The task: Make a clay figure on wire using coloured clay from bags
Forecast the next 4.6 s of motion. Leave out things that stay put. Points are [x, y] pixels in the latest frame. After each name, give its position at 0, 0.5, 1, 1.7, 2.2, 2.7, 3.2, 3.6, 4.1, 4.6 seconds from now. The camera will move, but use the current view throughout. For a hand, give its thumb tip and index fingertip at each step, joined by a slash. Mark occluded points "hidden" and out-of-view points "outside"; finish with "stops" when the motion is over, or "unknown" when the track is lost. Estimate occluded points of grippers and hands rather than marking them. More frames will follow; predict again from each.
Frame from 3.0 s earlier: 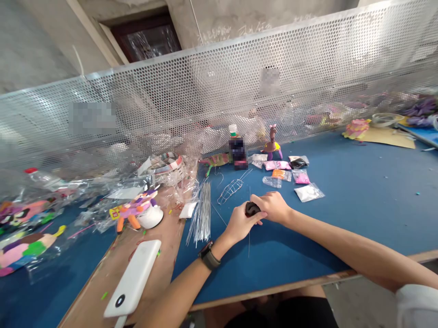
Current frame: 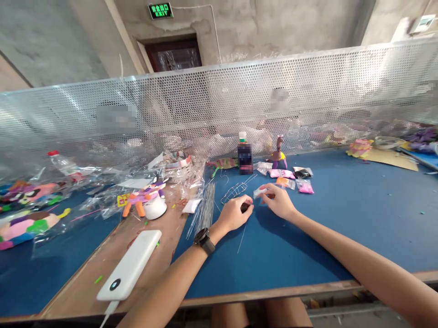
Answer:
dark brown clay lump: [245, 207] [245, 215] [245, 206] [244, 206] [247, 207] [249, 208] hidden hidden hidden [242, 216]
left hand: [253, 206]/[255, 205] [255, 203]/[254, 207] [250, 200]/[254, 203] [250, 201]/[254, 204] [251, 204]/[253, 205] [251, 208]/[253, 206] [252, 205]/[253, 209] [250, 202]/[250, 210] [250, 203]/[250, 209] [241, 191]/[240, 184]
right hand: [261, 195]/[260, 191] [261, 195]/[257, 185] [255, 205]/[249, 192] [255, 204]/[252, 195] [255, 204]/[256, 208] [255, 207]/[256, 210] [257, 205]/[256, 209] [258, 203]/[259, 209] [257, 200]/[265, 203] [259, 197]/[262, 193]

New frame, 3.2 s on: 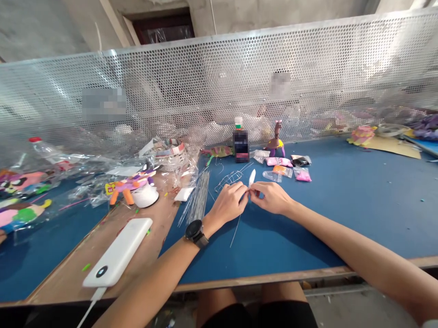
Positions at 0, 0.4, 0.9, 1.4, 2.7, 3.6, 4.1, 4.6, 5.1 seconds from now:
clear bag for white clay: [252, 179] [252, 178] [246, 180] [246, 179] [244, 182] [246, 189] [249, 192] [213, 165] [231, 173]
white clay piece: hidden hidden hidden hidden hidden hidden hidden [257, 172] [238, 196]
left hand: [247, 193]/[248, 197] [245, 190]/[244, 198] [245, 191]/[244, 197] [236, 179]/[234, 171] [243, 182]/[238, 186] [248, 190]/[244, 193] [245, 193]/[242, 202] [211, 168]/[212, 176] [231, 175]/[230, 181]
right hand: [252, 193]/[251, 197] [253, 191]/[254, 197] [252, 188]/[260, 191] [254, 184]/[257, 181] [250, 183]/[251, 180] [247, 197]/[247, 191] [248, 198]/[249, 196] [259, 173]/[260, 172] [250, 198]/[235, 193]

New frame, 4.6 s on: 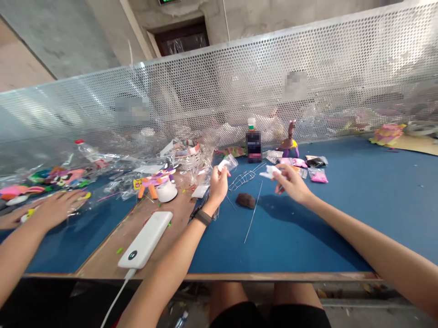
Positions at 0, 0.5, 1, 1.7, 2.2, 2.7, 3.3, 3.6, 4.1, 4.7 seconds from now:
clear bag for white clay: [228, 164] [245, 173] [249, 174] [259, 183] [262, 195] [258, 191] [261, 190] [253, 183] [263, 178] [266, 188]
white clay piece: [271, 171] [252, 195] [253, 197] [253, 197] [253, 197] [253, 197] [253, 197] [253, 197] [253, 197] [252, 194]
left hand: [226, 167]/[227, 174] [244, 174]/[243, 179] [247, 176]/[246, 179] [252, 181]/[255, 188] [259, 193]/[260, 189] [259, 190]/[254, 191] [258, 190]/[253, 193] [252, 183]/[248, 190] [260, 187]/[261, 190] [269, 195]/[263, 181]
right hand: [273, 173]/[273, 172] [263, 197]/[248, 191] [265, 199]/[252, 192] [262, 185]/[263, 188] [260, 191]/[262, 197] [258, 196]/[265, 195] [261, 194]/[265, 195] [255, 201]/[253, 192] [264, 183]/[268, 185] [270, 191]/[279, 195]

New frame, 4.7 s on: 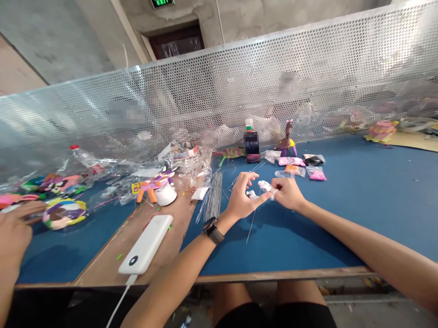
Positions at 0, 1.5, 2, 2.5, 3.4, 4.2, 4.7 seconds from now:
dark brown clay lump: hidden hidden [240, 190] hidden hidden [271, 184] [240, 192]
clear bag for white clay: [266, 188] [262, 187] [258, 194] [263, 202] [262, 199] [272, 196] [261, 200]
white clay piece: [252, 194] hidden [239, 181] [250, 186] [239, 182] [269, 186] [240, 176]
left hand: [269, 194]/[263, 181] [254, 183]/[255, 194] [238, 173]/[241, 186] [259, 188]/[262, 184] [246, 176]/[241, 194] [278, 198]/[269, 177] [239, 170]/[243, 173]
right hand: [270, 191]/[279, 194] [267, 187]/[272, 186] [268, 195]/[266, 193] [259, 199]/[271, 201] [259, 194]/[276, 199] [271, 194]/[280, 197] [259, 198]/[260, 196]

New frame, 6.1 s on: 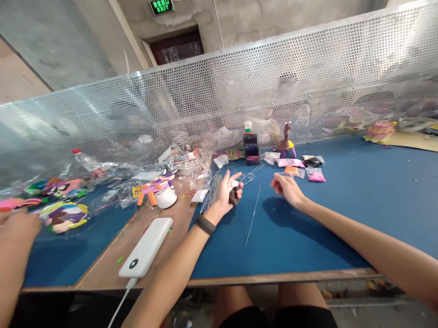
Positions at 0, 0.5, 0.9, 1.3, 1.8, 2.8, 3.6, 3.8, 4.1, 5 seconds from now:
dark brown clay lump: [234, 197] [266, 191] [265, 190] [270, 183] [261, 198] [264, 192] [261, 186] stops
white clay piece: [234, 184] [255, 185] [259, 186] [263, 188] [263, 192] [263, 183] [264, 179] [264, 186] [268, 187] [267, 188]
left hand: [236, 173]/[244, 177] [257, 182]/[259, 183] [259, 184]/[258, 190] [262, 190]/[262, 192] [255, 183]/[260, 190] [258, 181]/[266, 189] [254, 181]/[258, 185] [260, 187]/[261, 195] [260, 190]/[256, 198] [262, 191]/[256, 191]
right hand: [272, 174]/[271, 189] [257, 196]/[256, 188] [262, 184]/[268, 195] [269, 177]/[270, 182] [257, 194]/[267, 204] [263, 186]/[260, 175] [266, 182]/[262, 178] [263, 187]/[255, 184] [260, 191]/[258, 179] [264, 190]/[263, 196]

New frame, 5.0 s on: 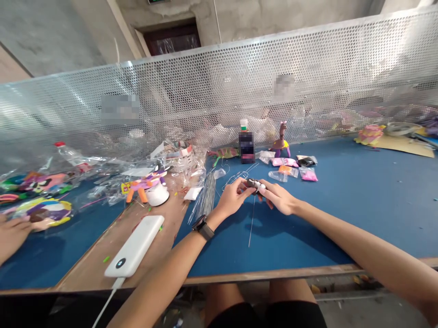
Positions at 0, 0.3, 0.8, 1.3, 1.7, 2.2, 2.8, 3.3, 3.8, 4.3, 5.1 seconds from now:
dark brown clay lump: [252, 185] [256, 187] [253, 188] [256, 183] [265, 179] [262, 185] [260, 188] [260, 190] [256, 191] [259, 186] [255, 194]
left hand: [256, 189]/[250, 189] [260, 195]/[252, 184] [258, 188]/[257, 192] [253, 187]/[258, 184] [255, 188]/[258, 183] [261, 197]/[258, 184] [260, 193]/[261, 197] [254, 188]/[259, 193] [261, 193]/[260, 190] [255, 188]/[259, 182] [262, 201]/[260, 190]
right hand: [258, 188]/[257, 194] [254, 187]/[256, 192] [256, 190]/[252, 190] [260, 180]/[257, 181] [270, 169]/[269, 179] [261, 177]/[262, 179] [263, 183]/[259, 190] [260, 181]/[261, 191] [254, 197]/[253, 194] [259, 182]/[261, 185] [253, 197]/[251, 195]

